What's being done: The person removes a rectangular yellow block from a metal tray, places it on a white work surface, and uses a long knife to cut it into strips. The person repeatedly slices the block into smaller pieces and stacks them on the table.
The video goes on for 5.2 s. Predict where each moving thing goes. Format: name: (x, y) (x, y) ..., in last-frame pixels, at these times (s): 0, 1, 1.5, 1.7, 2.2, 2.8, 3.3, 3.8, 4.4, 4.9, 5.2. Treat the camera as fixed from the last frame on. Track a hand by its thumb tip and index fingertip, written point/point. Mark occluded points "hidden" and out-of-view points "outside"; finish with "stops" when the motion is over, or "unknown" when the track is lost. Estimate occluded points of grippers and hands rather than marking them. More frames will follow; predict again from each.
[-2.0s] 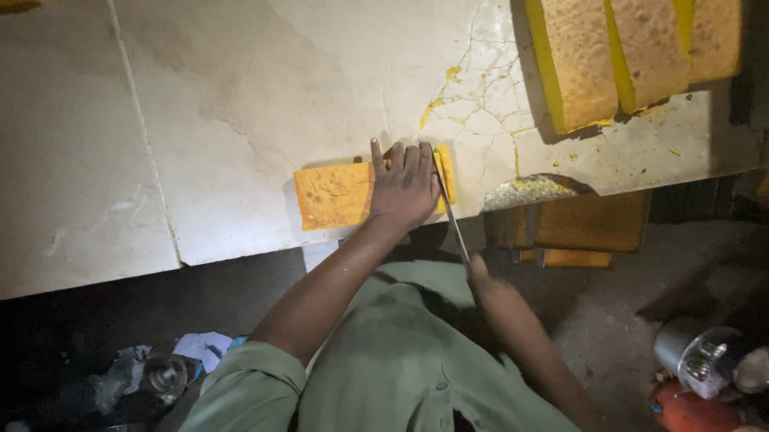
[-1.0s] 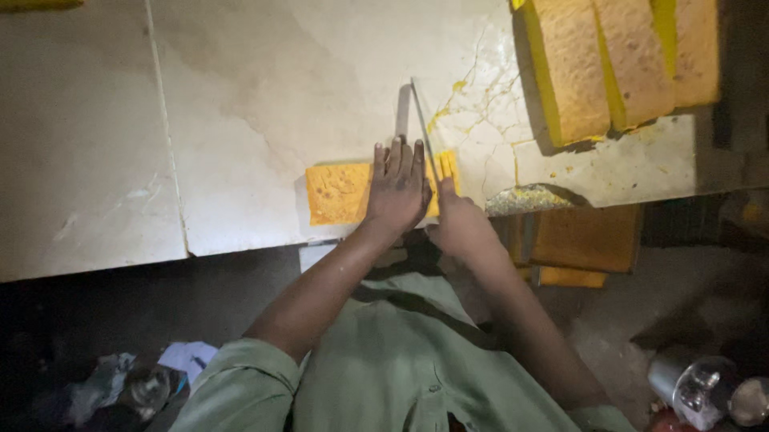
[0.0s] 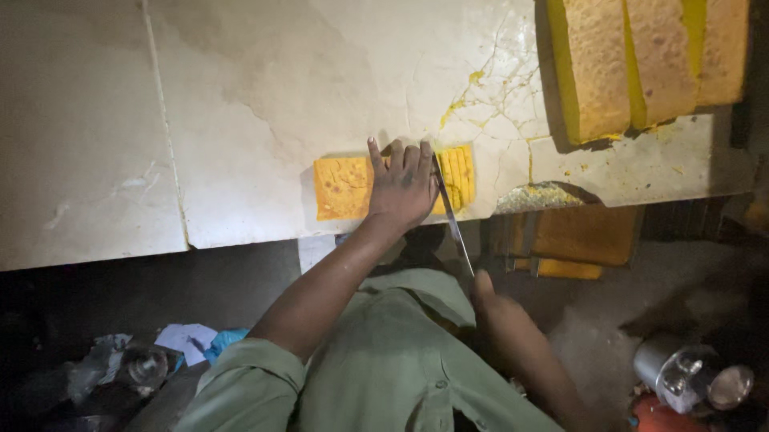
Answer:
long knife: (458, 234) (431, 165) (435, 213) (427, 159) (427, 201) (430, 219) (417, 198) (398, 138) (395, 142) (403, 177) (393, 176)
left hand: (434, 180)/(422, 142) (424, 176)/(414, 136) (423, 181)/(410, 142) (419, 175)/(408, 134) (416, 181)/(404, 143) (410, 180)/(398, 141) (404, 179)/(392, 139) (396, 172)/(385, 133) (393, 175)/(381, 133) (390, 178)/(377, 139) (385, 177)/(372, 137)
right hand: (470, 308)/(474, 270) (433, 245)/(448, 210) (442, 289)/(451, 248) (427, 238)/(443, 204) (447, 262)/(450, 251) (441, 279)/(443, 253) (426, 277)/(438, 224) (403, 227)/(418, 183) (398, 228)/(413, 193) (412, 260)/(424, 223) (398, 261)/(413, 220)

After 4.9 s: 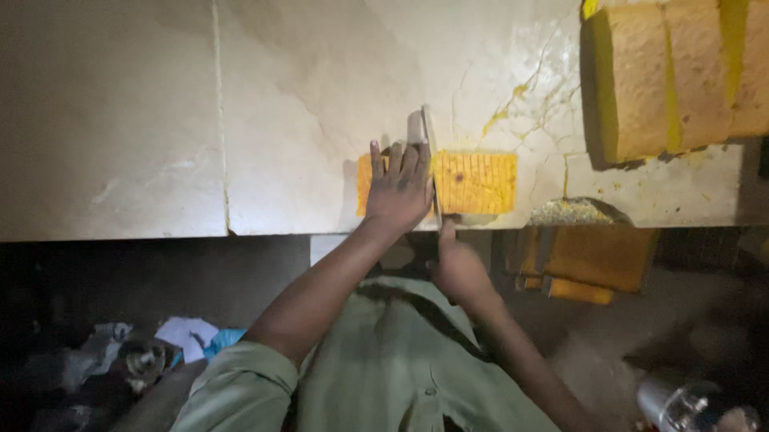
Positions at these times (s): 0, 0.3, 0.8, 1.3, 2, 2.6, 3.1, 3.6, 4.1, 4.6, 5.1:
long knife: (435, 184) (432, 181) (425, 146) (425, 178) (418, 178) (418, 213) (409, 190) (409, 149) (407, 194) (419, 235) (395, 180)
left hand: (428, 183)/(420, 144) (424, 181)/(416, 141) (420, 178)/(413, 137) (417, 180)/(408, 141) (411, 176)/(401, 138) (405, 176)/(395, 139) (406, 176)/(397, 141) (400, 177)/(390, 137) (398, 181)/(388, 141) (393, 180)/(384, 141) (388, 178)/(380, 136)
right hand: (438, 266)/(452, 231) (430, 265)/(447, 226) (420, 228)/(435, 196) (434, 253)/(444, 220) (414, 250)/(436, 213) (422, 296)/(435, 256) (408, 267)/(425, 228) (408, 232)/(425, 190) (411, 268)/(425, 232) (425, 284)/(426, 285) (401, 266)/(412, 232)

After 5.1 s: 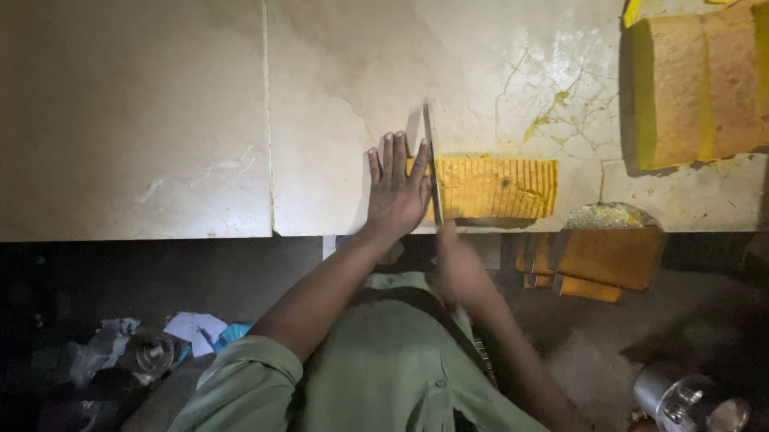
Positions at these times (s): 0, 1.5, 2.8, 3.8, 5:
long knife: (435, 182) (434, 238) (414, 199) (571, 199) outside
yellow rectangular block with brown crust: (481, 188) (484, 189) (487, 190) (468, 184) (163, 39)
thin yellow end slice: hidden hidden (410, 184) (341, 90) hidden
left hand: (427, 180)/(423, 139) (418, 184)/(413, 144) (405, 193)/(404, 153) (397, 99)/(379, 56) (121, 58)/outside
right hand: (442, 269)/(450, 235) (425, 310)/(435, 272) (413, 278)/(426, 263) (521, 262)/(537, 250) (256, 55)/(251, 34)

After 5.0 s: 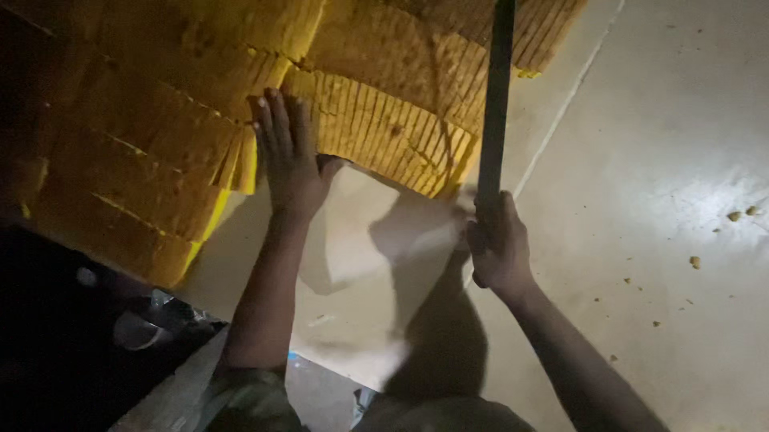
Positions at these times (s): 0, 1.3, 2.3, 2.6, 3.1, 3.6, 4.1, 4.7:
long knife: (495, 114) outside outside outside outside outside outside (640, 429)
yellow rectangular block with brown crust: outside outside (609, 401) (622, 428) outside outside (587, 427) outside
left hand: (345, 164)/(296, 103) outside (589, 393)/(591, 359) outside/(698, 431) outside outside outside outside
right hand: (475, 231)/(480, 206) outside outside outside outside outside outside outside

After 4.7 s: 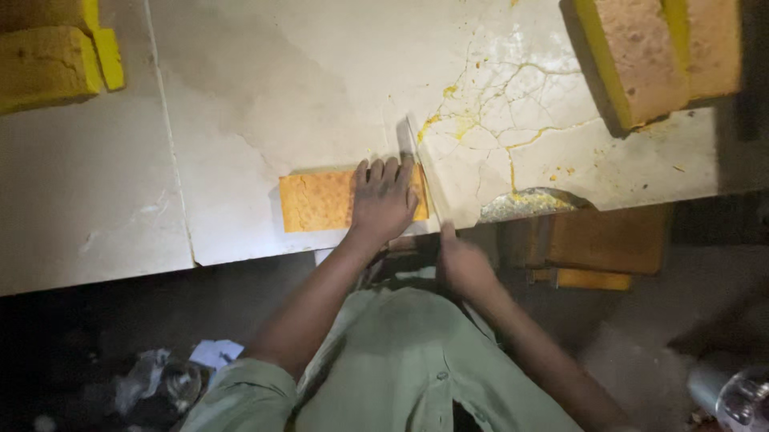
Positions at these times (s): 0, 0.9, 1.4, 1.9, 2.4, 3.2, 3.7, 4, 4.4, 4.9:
long knife: (431, 188) (417, 153) (425, 180) (430, 226) (424, 226) (425, 238) (403, 206) (408, 176) (412, 235) (378, 152)
left hand: (415, 190)/(407, 154) (415, 187)/(403, 147) (413, 189)/(399, 148) (409, 191)/(397, 152) (404, 191)/(392, 149) (397, 190)/(384, 151) (391, 188)/(378, 150) (388, 184)/(373, 146) (385, 188)/(372, 149) (379, 186)/(364, 146)
right hand: (447, 257)/(452, 232) (423, 236)/(436, 206) (433, 257)/(442, 226) (438, 299)/(444, 262) (429, 293)/(441, 254) (429, 304)/(439, 269) (414, 275)/(422, 251) (421, 253)/(433, 214) (406, 294)/(424, 276) (391, 237)/(404, 205)

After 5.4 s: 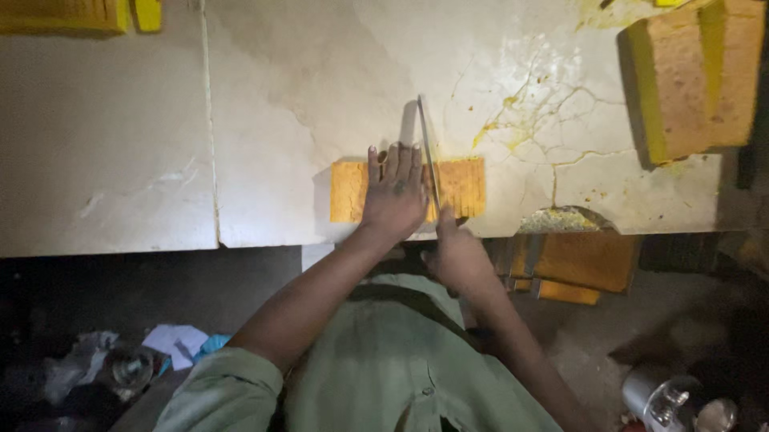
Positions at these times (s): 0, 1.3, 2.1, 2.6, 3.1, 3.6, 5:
long knife: (433, 174) (422, 175) (408, 146) (413, 181) (413, 227) (409, 217) (391, 192)
left hand: (425, 186)/(416, 145) (414, 184)/(405, 144) (406, 184)/(396, 143) (403, 186)/(395, 145) (400, 188)/(390, 148) (395, 186)/(386, 147) (383, 185)/(377, 144)
right hand: (429, 254)/(446, 216) (423, 250)/(435, 220) (413, 237)/(425, 204) (417, 258)/(430, 224) (410, 304)/(425, 270) (412, 291)/(427, 251) (387, 275)/(405, 238)

